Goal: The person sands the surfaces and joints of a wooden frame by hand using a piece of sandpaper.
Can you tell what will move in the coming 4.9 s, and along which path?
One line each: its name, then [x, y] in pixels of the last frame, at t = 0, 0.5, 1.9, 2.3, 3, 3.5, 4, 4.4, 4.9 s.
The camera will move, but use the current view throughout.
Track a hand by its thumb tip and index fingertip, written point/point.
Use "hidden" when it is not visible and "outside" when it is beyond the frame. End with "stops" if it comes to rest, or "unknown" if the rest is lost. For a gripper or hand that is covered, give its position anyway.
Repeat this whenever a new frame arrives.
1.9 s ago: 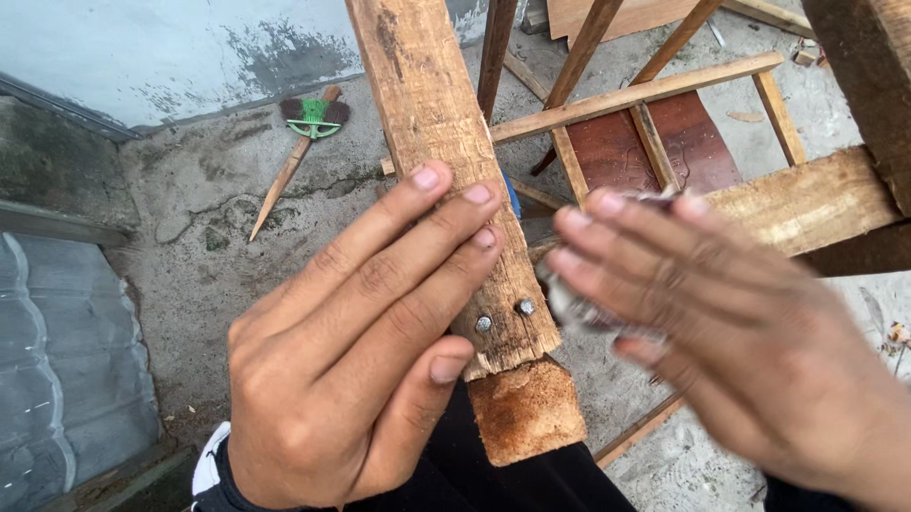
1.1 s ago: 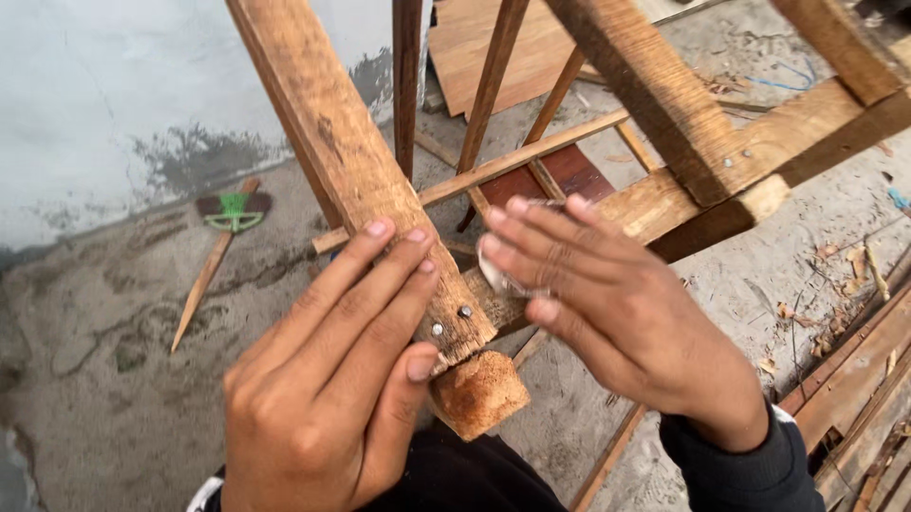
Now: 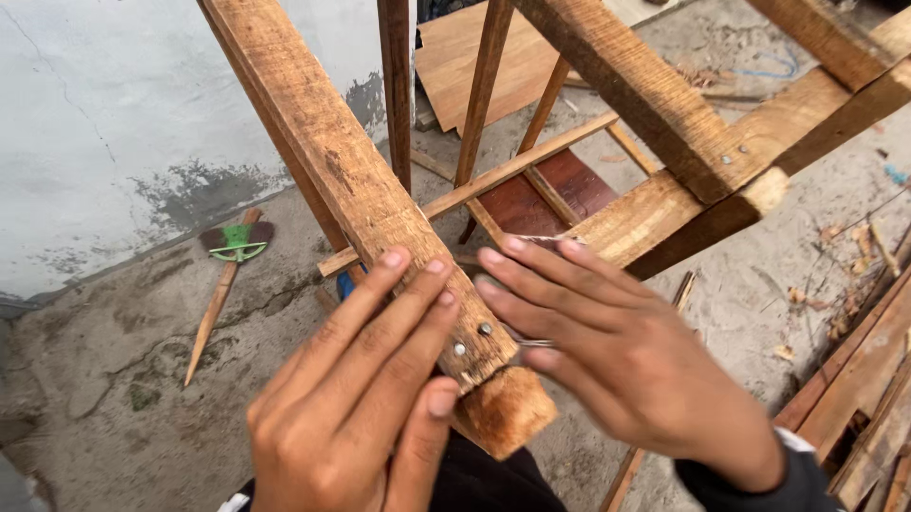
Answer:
folded piece of sandpaper: [530, 292] [615, 257] [553, 298] [544, 273] [587, 268] [560, 312] [550, 293] [531, 317] [528, 271]
left hand: [451, 352]/[453, 290] [478, 350]/[466, 294] [527, 415]/[502, 318] [527, 382]/[514, 322] [568, 372]/[536, 308] [578, 386]/[546, 317] [572, 400]/[538, 314] [566, 390]/[530, 303] [568, 383]/[524, 302]
right hand: [536, 328]/[499, 271] [596, 298]/[561, 237] [571, 321]/[525, 280] [566, 309]/[511, 256] [591, 307]/[555, 254] [611, 330]/[579, 282] [578, 321]/[532, 274] [558, 336]/[508, 287] [567, 292]/[540, 254]

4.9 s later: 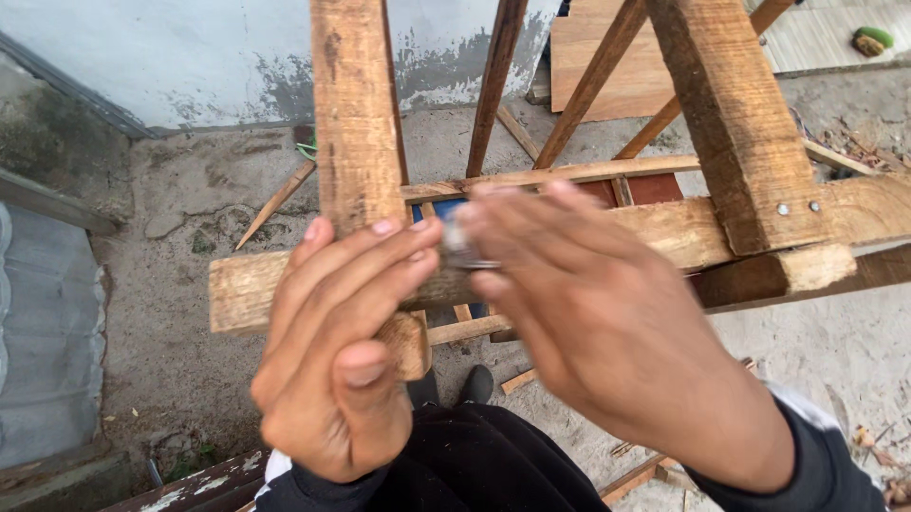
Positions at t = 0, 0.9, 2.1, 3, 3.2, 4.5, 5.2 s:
folded piece of sandpaper: [467, 239] [520, 225] [574, 202] [524, 236] [565, 211] [473, 272] [526, 276]
left hand: [362, 341]/[418, 257] [313, 303]/[410, 244] [427, 355]/[450, 276] [392, 340]/[414, 274] [400, 413]/[394, 263] [377, 358]/[420, 288] [371, 347]/[406, 301]
right hand: [499, 277]/[491, 227] [564, 247]/[559, 256] [608, 223]/[632, 235] [537, 243]/[529, 214] [561, 262]/[559, 207] [492, 313]/[501, 226] [537, 293]/[556, 230]

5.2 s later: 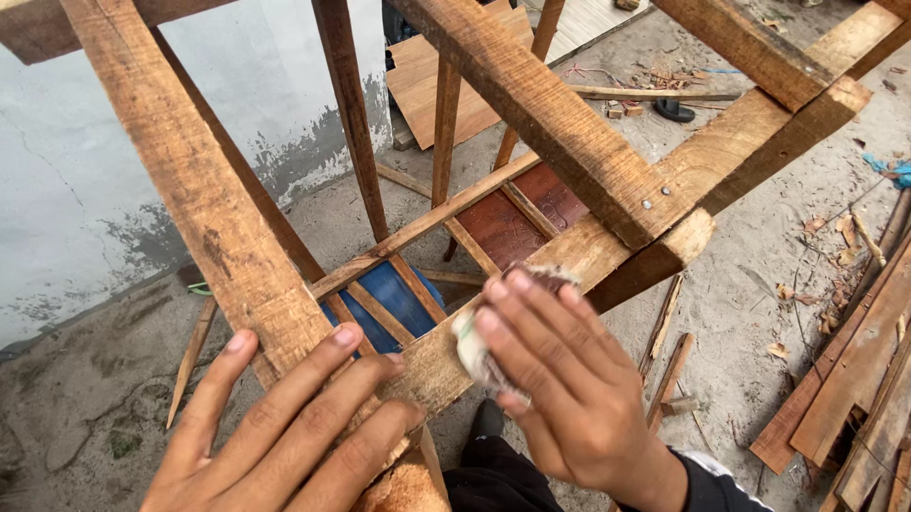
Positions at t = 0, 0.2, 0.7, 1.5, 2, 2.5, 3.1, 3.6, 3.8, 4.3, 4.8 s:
folded piece of sandpaper: [492, 338] [556, 305] [523, 298] [516, 332] [485, 362] [560, 264] [772, 201] [693, 167] [703, 181] [699, 146] [730, 119]
left hand: [399, 473]/[408, 414] [393, 469]/[408, 415] [396, 470]/[406, 415] [425, 477]/[408, 400] outside/[418, 382] outside/[405, 381] [666, 392]/[580, 299] [728, 244]/[668, 173] [708, 250]/[639, 179] [708, 248]/[621, 188] [737, 242]/[635, 180]
right hand: [508, 347]/[497, 291] [557, 343]/[555, 299] [525, 351]/[521, 314] [504, 353]/[486, 317] [504, 373]/[499, 334] [538, 316]/[528, 280] [777, 193]/[785, 175] [707, 188]/[700, 151] [725, 190]/[711, 151] [700, 154]/[684, 120] [734, 127]/[716, 100]

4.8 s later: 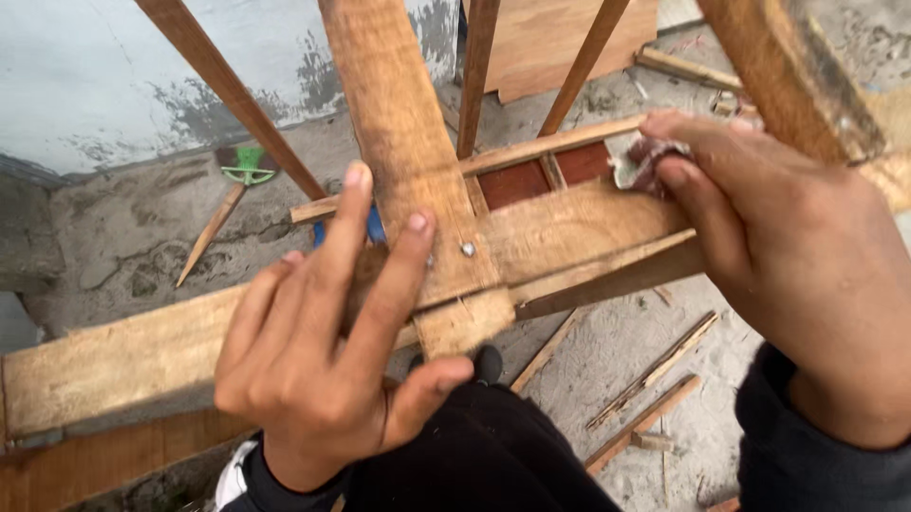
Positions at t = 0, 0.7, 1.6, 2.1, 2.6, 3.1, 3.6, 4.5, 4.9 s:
folded piece of sandpaper: [643, 162] [609, 168] [561, 178] [649, 158] [539, 182] [457, 196] [473, 199] [615, 168] [626, 178]
left hand: [468, 350]/[421, 211] [539, 311]/[479, 200] [503, 345]/[381, 219] [500, 347]/[377, 221] [524, 386]/[475, 202] [495, 365]/[458, 213] [488, 361]/[457, 218] [505, 328]/[458, 229] [490, 389]/[402, 185]
right hand: [642, 176]/[635, 128] [626, 198]/[611, 156] [584, 211]/[573, 192] [631, 185]/[616, 184] [554, 225]/[578, 226] [489, 225]/[509, 252] [526, 234]/[557, 255] [593, 202]/[591, 173] [604, 211]/[598, 171]

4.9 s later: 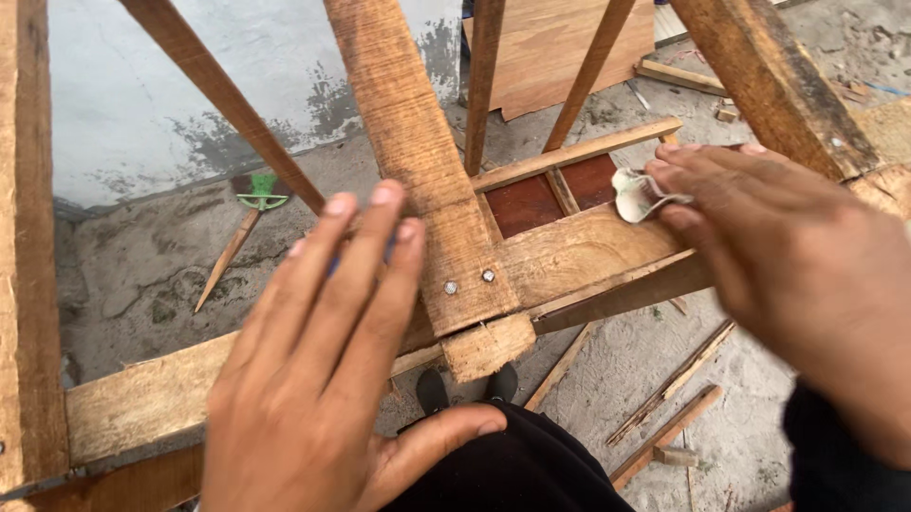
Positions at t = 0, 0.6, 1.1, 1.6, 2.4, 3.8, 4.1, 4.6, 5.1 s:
folded piece of sandpaper: [643, 193] [557, 262] [698, 225] [606, 163] [638, 152] [601, 199] [629, 185] [582, 206] [610, 239]
left hand: [516, 416]/[422, 213] [494, 395]/[451, 243] [489, 394]/[441, 242] [484, 396]/[438, 241] [474, 395]/[433, 247] [475, 388]/[436, 244] [476, 385]/[439, 241] [471, 395]/[433, 252] [448, 410]/[414, 265]
right hand: [622, 227]/[615, 186] [590, 275]/[589, 227] [683, 239]/[720, 234] [623, 184]/[627, 183] [644, 173]/[648, 163] [652, 218]/[632, 197] [637, 203]/[621, 179] [625, 213]/[599, 195] [628, 290]/[621, 260]

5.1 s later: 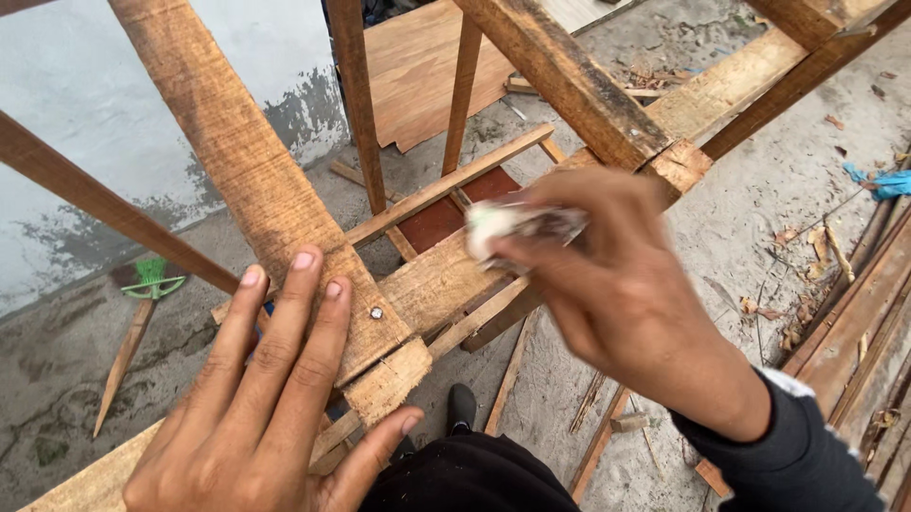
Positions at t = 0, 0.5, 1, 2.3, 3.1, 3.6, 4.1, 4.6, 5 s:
folded piece of sandpaper: [515, 232] [541, 271] [575, 248] [567, 244] [559, 228] [382, 177] [363, 144] [521, 167] [584, 149]
left hand: [403, 426]/[338, 293] [444, 397]/[384, 269] [452, 388]/[396, 270] [462, 369]/[402, 262] [487, 371]/[391, 253] [443, 337]/[357, 264] [424, 326]/[351, 255] [393, 381]/[329, 297] [375, 394]/[321, 305]
right hand: [541, 274]/[528, 248] [531, 282]/[548, 265] [563, 255]/[588, 246] [553, 257]/[561, 258] [539, 267]/[555, 249] [427, 212]/[437, 209] [373, 166]/[388, 170] [533, 217]/[537, 213] [583, 205]/[572, 193]

